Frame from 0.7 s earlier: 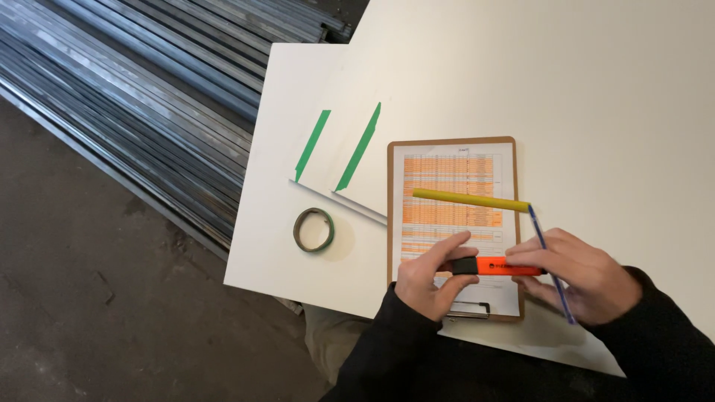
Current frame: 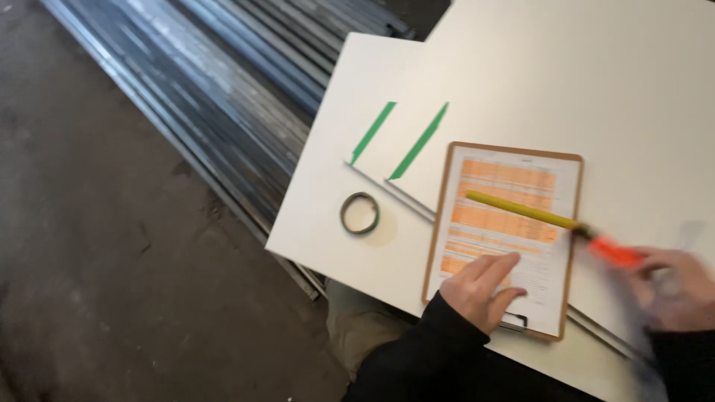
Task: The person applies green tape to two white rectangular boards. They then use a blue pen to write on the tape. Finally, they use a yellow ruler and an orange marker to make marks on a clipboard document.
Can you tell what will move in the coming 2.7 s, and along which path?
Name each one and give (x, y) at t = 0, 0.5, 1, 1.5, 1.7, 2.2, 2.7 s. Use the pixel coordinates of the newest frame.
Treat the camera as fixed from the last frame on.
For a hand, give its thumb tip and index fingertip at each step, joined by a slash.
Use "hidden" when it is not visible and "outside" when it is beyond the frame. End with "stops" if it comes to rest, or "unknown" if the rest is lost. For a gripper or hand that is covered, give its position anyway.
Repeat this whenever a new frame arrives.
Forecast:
orange highlighter with black cap: (610, 249) (617, 225) (616, 228) (592, 228) (550, 234) (487, 232) (509, 192)
blue pen: (661, 286) (630, 236) (588, 235) (623, 231) (585, 237) (512, 257) (489, 231)
roll of green tape: (360, 213) (360, 213) (349, 205) (353, 239) (365, 232) (380, 255) (376, 219)
brown clipboard with document: (504, 238) (504, 238) (504, 238) (504, 238) (504, 238) (504, 238) (505, 189)
yellow ruler: (522, 210) (522, 210) (522, 210) (522, 210) (522, 210) (522, 210) (541, 180)
left hand: (521, 299)/(517, 256) (390, 234)/(377, 220) (373, 234)/(358, 217) (382, 245)/(377, 229) (396, 246)/(390, 236) (443, 300)/(404, 252) (415, 248)/(402, 207)
right hand: (619, 281)/(629, 273) (600, 241)/(610, 224) (563, 247)/(570, 221) (587, 244)/(604, 222) (545, 240)/(562, 223) (477, 272)/(498, 242) (456, 260)/(481, 222)

